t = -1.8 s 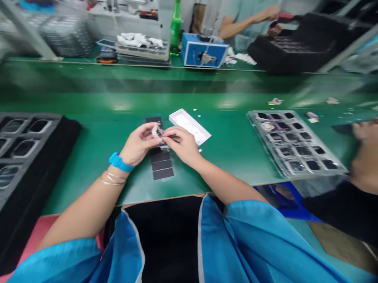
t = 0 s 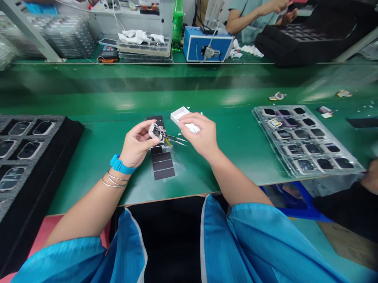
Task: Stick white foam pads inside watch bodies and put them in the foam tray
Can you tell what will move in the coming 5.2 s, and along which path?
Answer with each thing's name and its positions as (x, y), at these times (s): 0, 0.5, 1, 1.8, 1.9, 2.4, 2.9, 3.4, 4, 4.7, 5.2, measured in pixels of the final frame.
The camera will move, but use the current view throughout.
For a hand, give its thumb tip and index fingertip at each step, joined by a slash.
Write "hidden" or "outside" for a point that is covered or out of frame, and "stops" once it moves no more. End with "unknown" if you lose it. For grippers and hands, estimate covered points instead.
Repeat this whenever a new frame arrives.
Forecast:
white smartwatch body with battery: (157, 132) (159, 134) (153, 131) (162, 140) (162, 138) (153, 139) (150, 141) (152, 142) (155, 147) (159, 145) (158, 144)
left hand: (162, 141)/(155, 122) (165, 144)/(157, 124) (155, 137)/(150, 120) (161, 141)/(165, 130) (161, 139)/(164, 129) (156, 134)/(155, 132) (152, 137)/(152, 136) (155, 138)/(153, 136) (159, 142)/(158, 140) (162, 140)/(162, 137) (159, 140)/(162, 134)
right hand: (179, 125)/(177, 128) (175, 131)/(169, 136) (164, 145)/(160, 135) (163, 127)/(159, 121) (162, 126)/(157, 119) (162, 136)/(160, 134) (162, 146)/(162, 148) (164, 133)/(167, 136) (158, 147)/(162, 140) (160, 132)/(162, 134) (159, 137)/(158, 141)

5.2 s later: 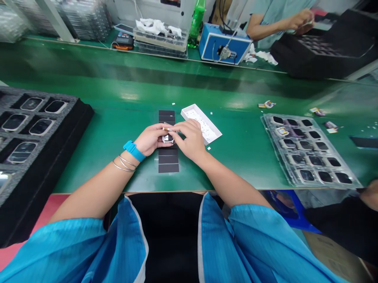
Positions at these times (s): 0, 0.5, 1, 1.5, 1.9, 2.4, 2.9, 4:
white smartwatch body with battery: (168, 137) (169, 130) (169, 129) (114, 104) (91, 141) hidden hidden hidden
white smartwatch body with battery: (268, 105) (268, 105) (268, 105) (268, 105) (268, 105) (268, 105) (264, 100) (251, 94)
left hand: (169, 133)/(173, 127) (175, 132)/(174, 121) (178, 133)/(176, 123) (125, 106)/(112, 91) (107, 145)/(82, 130) unknown
right hand: (170, 130)/(168, 134) (170, 133)/(169, 121) (166, 137)/(165, 125) (161, 156)/(158, 142) (162, 156)/(159, 144) (207, 100)/(207, 95) (242, 107)/(245, 101) (242, 94)/(248, 86)

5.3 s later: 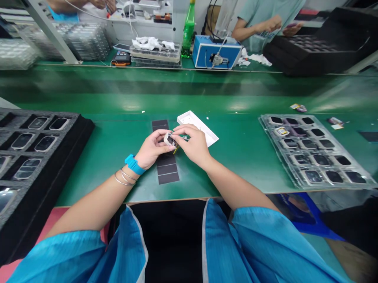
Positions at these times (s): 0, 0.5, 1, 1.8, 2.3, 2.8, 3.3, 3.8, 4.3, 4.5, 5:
white smartwatch body with battery: (170, 141) (168, 141) (164, 133) (164, 135) (163, 135) (165, 137) (163, 135) (162, 134) (165, 138) (168, 140) (168, 145)
left hand: (176, 148)/(171, 133) (175, 150)/(167, 134) (170, 142)/(167, 126) (172, 147)/(163, 129) (171, 144)/(164, 128) (173, 147)/(166, 130) (169, 142)/(162, 127) (166, 140)/(161, 128) (166, 136)/(169, 131) (168, 140)/(172, 131) (172, 143)/(172, 137)
right hand: (172, 135)/(172, 138) (171, 135)/(169, 139) (171, 136)/(168, 134) (170, 140)/(169, 145) (184, 127)/(182, 131) (171, 140)/(169, 145) (191, 124)/(187, 128) (169, 150)/(162, 135) (175, 131)/(176, 123) (175, 132)/(172, 123) (173, 136)/(166, 128)

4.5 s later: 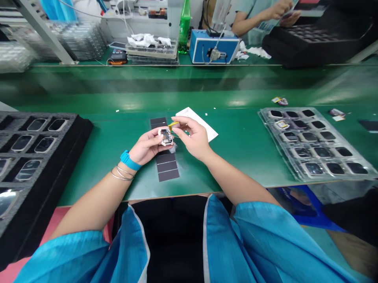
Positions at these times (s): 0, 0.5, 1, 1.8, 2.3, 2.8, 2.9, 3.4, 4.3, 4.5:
white smartwatch body with battery: (166, 137) (167, 142) (147, 136) (150, 144) (154, 143) (160, 147) (160, 147) (159, 147) (165, 142) (164, 144)
left hand: (166, 137)/(170, 129) (171, 140)/(171, 135) (151, 133)/(152, 130) (157, 140)/(156, 138) (160, 138)/(158, 135) (166, 142)/(163, 140) (166, 142)/(162, 140) (165, 141)/(163, 140) (169, 145)/(168, 137) (169, 143)/(167, 137)
right hand: (173, 129)/(170, 120) (171, 133)/(164, 125) (163, 146)/(161, 148) (162, 150)/(162, 152) (163, 140)/(167, 141) (163, 143)/(165, 139) (163, 142)/(165, 139) (162, 146)/(164, 140) (167, 133)/(167, 134) (166, 134)/(164, 135)

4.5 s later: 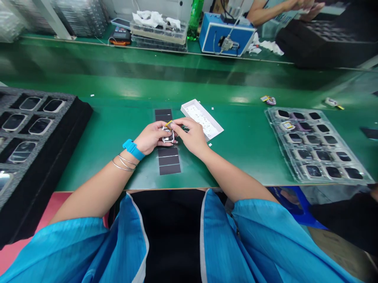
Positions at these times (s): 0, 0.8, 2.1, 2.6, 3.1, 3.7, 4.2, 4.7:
white smartwatch body with battery: (168, 135) (169, 129) outside hidden hidden hidden hidden hidden
purple smartwatch body with battery: (270, 101) (270, 101) (270, 101) (270, 101) (261, 95) (265, 79) (226, 85) (171, 122)
left hand: (173, 135)/(172, 128) (174, 131)/(176, 123) outside unknown
right hand: (171, 125)/(169, 126) (170, 135)/(166, 116) (176, 125)/(177, 116) (216, 92)/(216, 84) (253, 102)/(255, 94) (260, 87)/(263, 75) (214, 86)/(212, 71) (178, 120)/(173, 113)

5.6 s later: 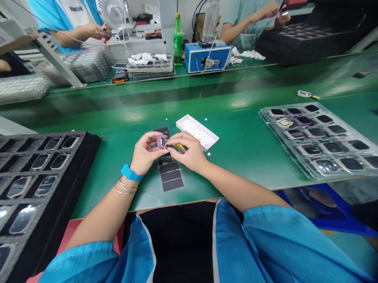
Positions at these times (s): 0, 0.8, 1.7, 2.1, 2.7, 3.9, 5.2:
purple smartwatch body with battery: (162, 142) (163, 142) (166, 144) (164, 142) (163, 142) (168, 152) (152, 149)
left hand: (170, 152)/(162, 136) (171, 151)/(161, 136) (171, 152)/(164, 137) (171, 150)/(163, 136) (166, 149)/(161, 135) (172, 152)/(172, 144) (159, 143)/(156, 141)
right hand: (169, 147)/(165, 146) (170, 145)/(169, 148) (173, 141)/(173, 144) (173, 142)/(172, 147) (169, 141)/(171, 140) (171, 143)/(167, 137) (163, 154)/(163, 157)

